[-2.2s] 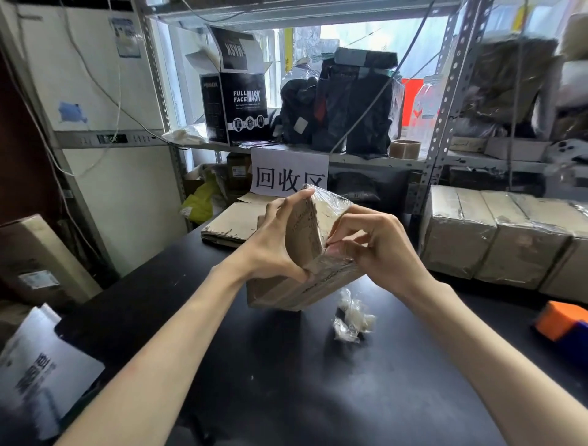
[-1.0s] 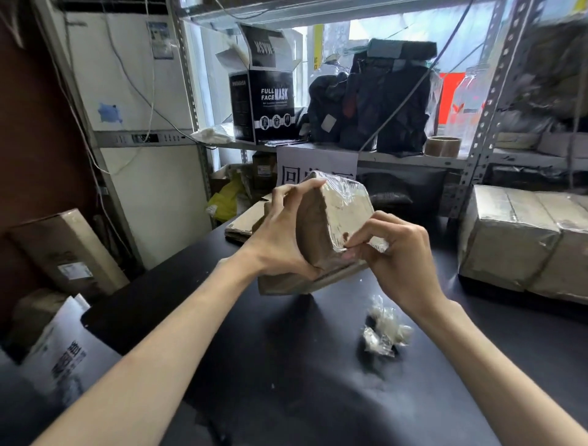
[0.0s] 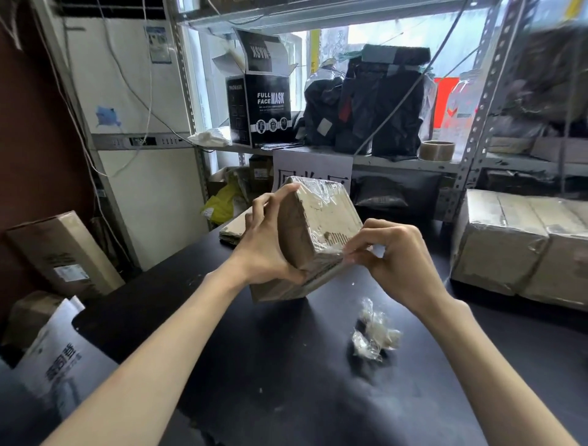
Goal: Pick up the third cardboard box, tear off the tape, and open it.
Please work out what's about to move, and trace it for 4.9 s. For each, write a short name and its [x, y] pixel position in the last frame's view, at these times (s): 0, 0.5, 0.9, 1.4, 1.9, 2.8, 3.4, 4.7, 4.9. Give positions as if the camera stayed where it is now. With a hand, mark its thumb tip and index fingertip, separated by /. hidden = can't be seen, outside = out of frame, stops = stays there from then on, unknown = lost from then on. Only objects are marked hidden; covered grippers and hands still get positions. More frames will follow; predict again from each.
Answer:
small brown cardboard box: [311, 239] [320, 241] [321, 239] [328, 240] [317, 240] [328, 237] [316, 237] [306, 250] [311, 247]
strip of clear packing tape: [342, 252] [364, 237] [367, 243] [362, 240] [353, 248] [371, 263] [359, 235] [345, 257] [346, 257]
strip of clear packing tape: [320, 189] [333, 188] [347, 189] [346, 189] [328, 187] [334, 191] [307, 182] [292, 190] [295, 189]
left hand: [306, 275]/[299, 185] [335, 274]/[317, 183] [356, 272]/[337, 183] [351, 269]/[334, 182] [338, 264]/[315, 178] [333, 284]/[313, 195] [333, 265]/[291, 185] [327, 245]/[268, 189] [321, 265]/[267, 188]
right hand: [350, 254]/[342, 252] [339, 234]/[347, 216] [358, 233]/[375, 231] [365, 235]/[379, 240] [377, 251]/[359, 206] [389, 239]/[380, 241] [372, 236]/[365, 200] [356, 264]/[351, 242] [352, 258]/[350, 248]

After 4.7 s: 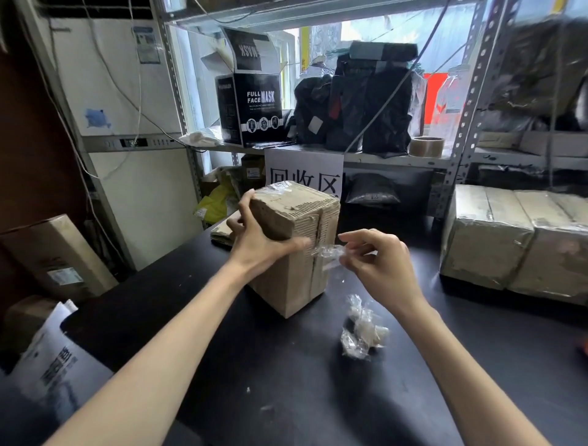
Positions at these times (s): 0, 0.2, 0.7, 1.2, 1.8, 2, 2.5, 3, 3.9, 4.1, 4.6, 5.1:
small brown cardboard box: [292, 248] [297, 246] [302, 253] [306, 254] [302, 254] [312, 257] [296, 253] [296, 245] [293, 242] [299, 248] [300, 240] [304, 243]
strip of clear packing tape: [331, 255] [332, 255] [338, 250] [340, 242] [332, 257] [339, 262] [324, 250] [315, 252] [313, 244] [308, 260] [316, 245] [328, 242]
left hand: [313, 243]/[254, 189] [308, 263]/[252, 187] [310, 265]/[265, 186] [312, 265]/[277, 195] [315, 267]/[261, 196] [317, 272]/[278, 194] [304, 262]/[263, 199] [298, 252]/[259, 197] [291, 245]/[260, 198] [295, 253]/[265, 201] [298, 243]/[267, 196] [310, 252]/[272, 200]
right hand: [342, 262]/[336, 240] [338, 256]/[335, 245] [344, 247]/[355, 238] [355, 232]/[349, 232] [340, 260]/[342, 259] [337, 259]/[341, 255] [319, 259]/[325, 231] [324, 254]/[316, 249] [320, 247]/[316, 234] [314, 262]/[309, 252] [329, 239]/[323, 237] [342, 252]/[337, 238]

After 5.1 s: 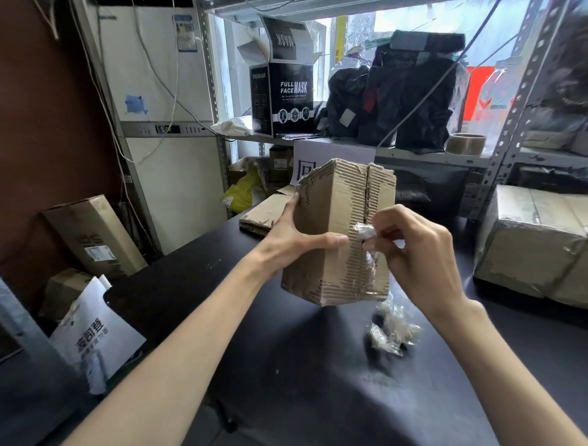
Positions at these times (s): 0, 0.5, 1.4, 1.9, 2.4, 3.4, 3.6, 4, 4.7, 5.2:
small brown cardboard box: [340, 234] [331, 223] [341, 213] [324, 208] [332, 213] [315, 211] [321, 207] [319, 211] [313, 231] [315, 232]
strip of clear packing tape: [366, 235] [351, 240] [366, 260] [353, 240] [366, 262] [354, 250] [356, 245] [370, 233] [348, 272] [377, 258]
left hand: [349, 242]/[308, 189] [332, 227]/[302, 190] [339, 238]/[305, 196] [325, 225]/[289, 191] [337, 229]/[277, 192] [330, 206]/[272, 204] [330, 200]/[291, 194] [335, 207]/[291, 195] [345, 235]/[285, 206] [331, 234]/[285, 208]
right hand: [379, 245]/[376, 230] [370, 231]/[360, 217] [386, 257]/[367, 255] [346, 246]/[352, 220] [358, 263]/[353, 262] [361, 258]/[360, 255] [366, 253]/[369, 249] [375, 225]/[388, 220] [359, 277]/[347, 266] [397, 252]/[388, 245]

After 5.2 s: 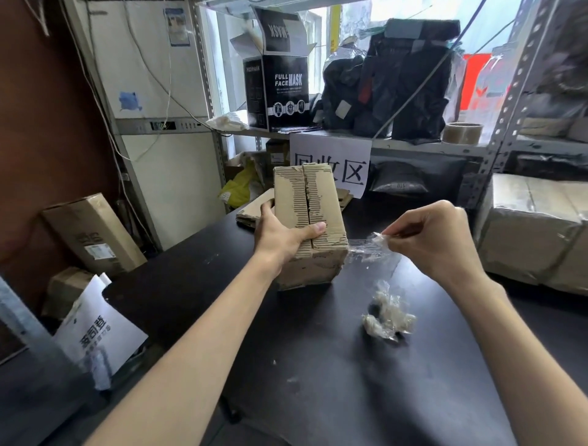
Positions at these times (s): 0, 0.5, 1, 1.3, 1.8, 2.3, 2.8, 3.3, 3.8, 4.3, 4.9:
small brown cardboard box: [310, 224] [308, 225] [309, 225] [309, 225] [301, 223] [302, 202] [307, 221] [308, 224] [322, 219] [320, 232] [306, 232]
strip of clear packing tape: [371, 248] [353, 248] [352, 242] [353, 236] [329, 250] [327, 241] [377, 298] [390, 307] stops
strip of clear packing tape: hidden hidden hidden hidden hidden hidden hidden hidden [366, 167] [379, 180] [342, 213]
left hand: [325, 226]/[280, 201] [319, 225]/[277, 202] [322, 226]/[279, 200] [323, 225]/[279, 201] [319, 224]/[293, 191] [302, 199]/[257, 179] [302, 213]/[261, 197] [299, 216]/[262, 201] [295, 234]/[281, 208] [296, 244]/[266, 194] [303, 196]/[276, 159]
right hand: [391, 242]/[382, 235] [347, 240]/[359, 225] [356, 223]/[371, 237] [341, 240]/[346, 230] [329, 260]/[342, 243] [355, 235]/[367, 222] [382, 298]/[382, 277] [385, 292]/[370, 248] [349, 243]/[368, 209] [352, 234]/[378, 210] [318, 247]/[331, 193]

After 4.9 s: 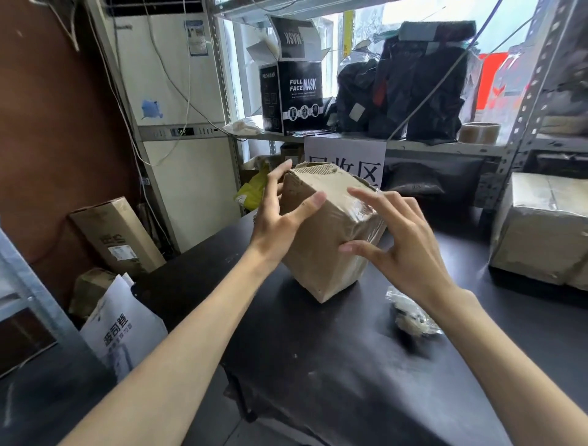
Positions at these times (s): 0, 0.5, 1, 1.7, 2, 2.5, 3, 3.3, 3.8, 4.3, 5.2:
small brown cardboard box: [326, 230] [329, 223] [339, 222] [336, 225] [335, 224] [337, 224] [333, 224] [337, 223] [330, 225] [339, 212] [326, 221]
strip of clear packing tape: [362, 211] [354, 237] [359, 246] [360, 245] [366, 242] [373, 231] [384, 207] [393, 216] [376, 207] [382, 250] [377, 227]
left hand: [324, 195]/[297, 161] [325, 191]/[311, 156] [341, 198]/[329, 159] [323, 208]/[315, 167] [320, 202]/[308, 166] [339, 213]/[309, 159] [355, 253]/[319, 153] [361, 256]/[336, 154] [348, 250]/[327, 165] [340, 268]/[335, 192] [335, 258]/[312, 186]
right hand: [339, 244]/[351, 192] [329, 256]/[327, 214] [368, 231]/[355, 223] [356, 229]/[365, 231] [358, 229]/[370, 214] [360, 254]/[358, 227] [358, 224]/[413, 133] [360, 225]/[376, 212] [374, 220]/[372, 224] [377, 213]/[393, 216] [398, 216]/[399, 212]

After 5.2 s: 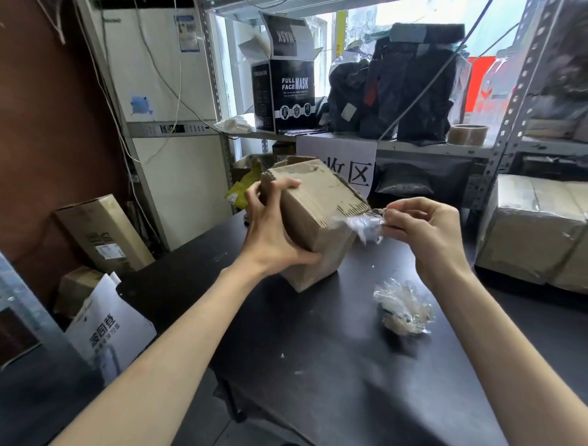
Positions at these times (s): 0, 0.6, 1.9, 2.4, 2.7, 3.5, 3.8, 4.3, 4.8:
small brown cardboard box: [314, 221] [322, 236] [328, 235] [314, 234] [319, 232] [338, 237] [338, 237] [318, 229] [329, 237]
strip of clear packing tape: [365, 226] [373, 184] [389, 209] [375, 212] [375, 208] [380, 233] [385, 225] [353, 222] [367, 234]
left hand: [323, 257]/[301, 185] [328, 240]/[311, 176] [359, 223]/[300, 158] [364, 228]/[294, 155] [367, 231]/[300, 155] [363, 227]/[305, 160] [362, 224]/[306, 161] [332, 208]/[275, 168] [342, 223]/[294, 166]
right hand: [386, 216]/[386, 211] [376, 206]/[385, 186] [382, 209]/[384, 203] [367, 212]/[362, 206] [378, 211]/[367, 213] [368, 228]/[374, 225] [374, 228]/[395, 219] [341, 245]/[343, 211] [358, 211]/[362, 210]

